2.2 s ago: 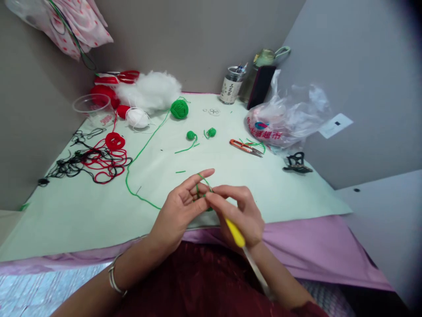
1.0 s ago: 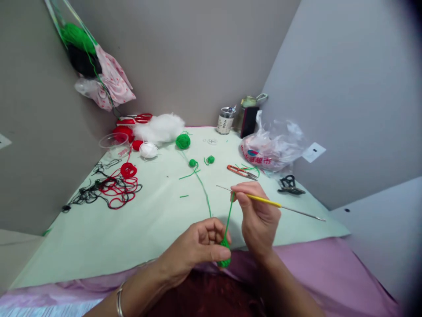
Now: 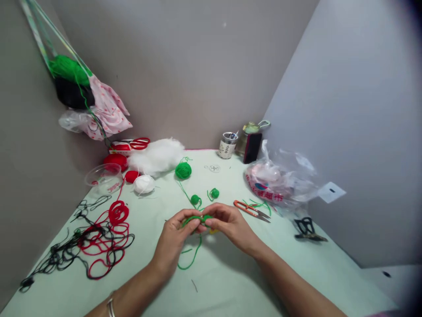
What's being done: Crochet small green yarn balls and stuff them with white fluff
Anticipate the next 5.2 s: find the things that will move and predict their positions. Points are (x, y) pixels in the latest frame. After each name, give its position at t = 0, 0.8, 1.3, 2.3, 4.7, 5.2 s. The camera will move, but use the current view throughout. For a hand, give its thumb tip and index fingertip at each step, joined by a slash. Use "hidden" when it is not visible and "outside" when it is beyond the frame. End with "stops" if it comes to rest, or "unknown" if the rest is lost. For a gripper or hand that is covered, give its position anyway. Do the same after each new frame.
small green crochet piece: (203, 221) (208, 222) (208, 220) (203, 219) (192, 235) (192, 235)
small tuft of white fluff: hidden hidden hidden hidden (211, 167) (202, 194)
left hand: (204, 216)/(202, 214) (196, 210)/(199, 214) (191, 214)/(191, 223) (199, 233)/(197, 230) (174, 152)/(171, 148) (192, 164)/(201, 167)
right hand: (202, 220)/(201, 216) (205, 221)/(204, 217) (209, 224)/(206, 217) (209, 223)/(201, 220) (207, 176)/(208, 174) (208, 204)/(200, 197)

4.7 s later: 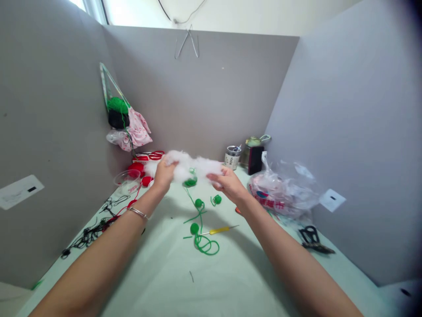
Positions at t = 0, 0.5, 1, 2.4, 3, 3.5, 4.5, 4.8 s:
small green crochet piece: (194, 229) (194, 229) (194, 229) (201, 214) (203, 216) (201, 210) (201, 216) (194, 234)
small tuft of white fluff: (209, 168) (202, 191) hidden (189, 217) (190, 226) (192, 223) (192, 224) (188, 218)
left hand: (182, 158)/(180, 156) (195, 165)/(203, 170) unknown
right hand: (205, 174)/(208, 174) (207, 198)/(200, 192) (203, 222)/(192, 218) (199, 220)/(199, 205) (209, 204)/(210, 208) (202, 215)/(208, 222) (201, 217)/(207, 223) (196, 230)/(202, 234)

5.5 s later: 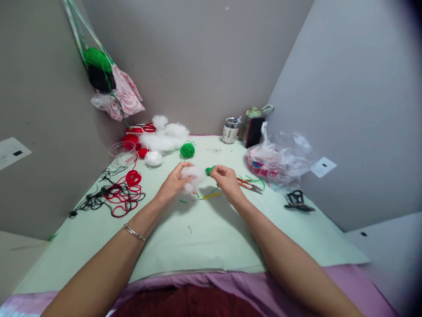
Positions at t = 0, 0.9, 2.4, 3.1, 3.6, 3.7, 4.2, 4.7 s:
small green crochet piece: (209, 172) hidden hidden hidden hidden (195, 180) (200, 176) (196, 180)
small tuft of white fluff: (192, 180) (197, 188) (197, 189) (196, 189) (194, 193) (192, 196) (196, 192) (191, 195)
left hand: (199, 177)/(196, 171) (196, 185)/(197, 182) (200, 183)/(197, 181) (198, 173)/(196, 179) (199, 180)/(193, 179) (197, 182)/(190, 179) (200, 177)/(196, 178) (199, 179)/(192, 179)
right hand: (208, 173)/(213, 178) (204, 183)/(205, 187) (205, 187)/(206, 187) (204, 180)/(208, 183) (201, 186)/(203, 186) (197, 186)/(201, 187) (202, 180)/(206, 184) (198, 188)/(202, 187)

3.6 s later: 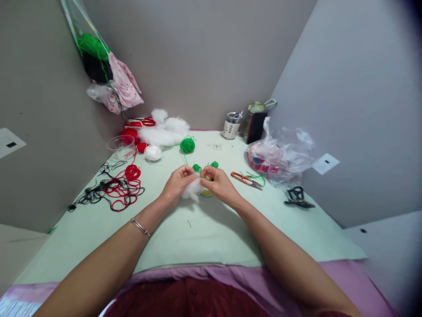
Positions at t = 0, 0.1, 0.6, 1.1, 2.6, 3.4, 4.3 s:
right hand: (201, 181)/(203, 181) (197, 181)/(201, 182) (201, 175)/(206, 179) (198, 183)/(201, 182) (203, 176)/(207, 179) (204, 173)/(207, 178) (200, 176)/(202, 181)

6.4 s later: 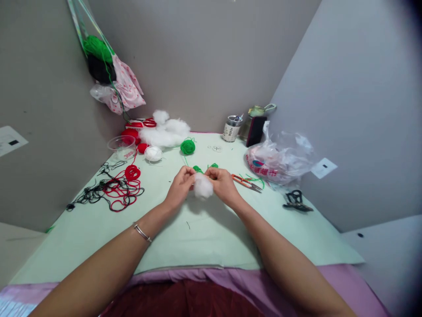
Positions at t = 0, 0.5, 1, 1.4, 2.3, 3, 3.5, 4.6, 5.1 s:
small tuft of white fluff: (203, 186) (194, 192) (203, 188) (200, 188) (202, 189) (199, 186) (195, 188) (201, 185) (197, 189)

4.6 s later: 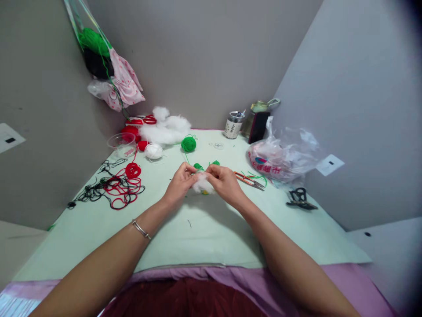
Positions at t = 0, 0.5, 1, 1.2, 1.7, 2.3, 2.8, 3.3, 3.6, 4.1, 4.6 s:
small tuft of white fluff: (202, 183) (198, 186) (198, 185) (195, 188) (202, 183) (198, 185) (197, 187) (196, 186) (195, 182) (205, 179) (194, 182)
right hand: (205, 174)/(209, 180) (198, 175)/(203, 183) (203, 174)/(204, 182) (198, 180)/(201, 186) (206, 174)/(209, 180) (199, 176)/(205, 181) (199, 177)/(203, 184) (206, 169)/(210, 174) (202, 181)/(201, 179) (206, 173)/(208, 179) (199, 179)/(201, 185)

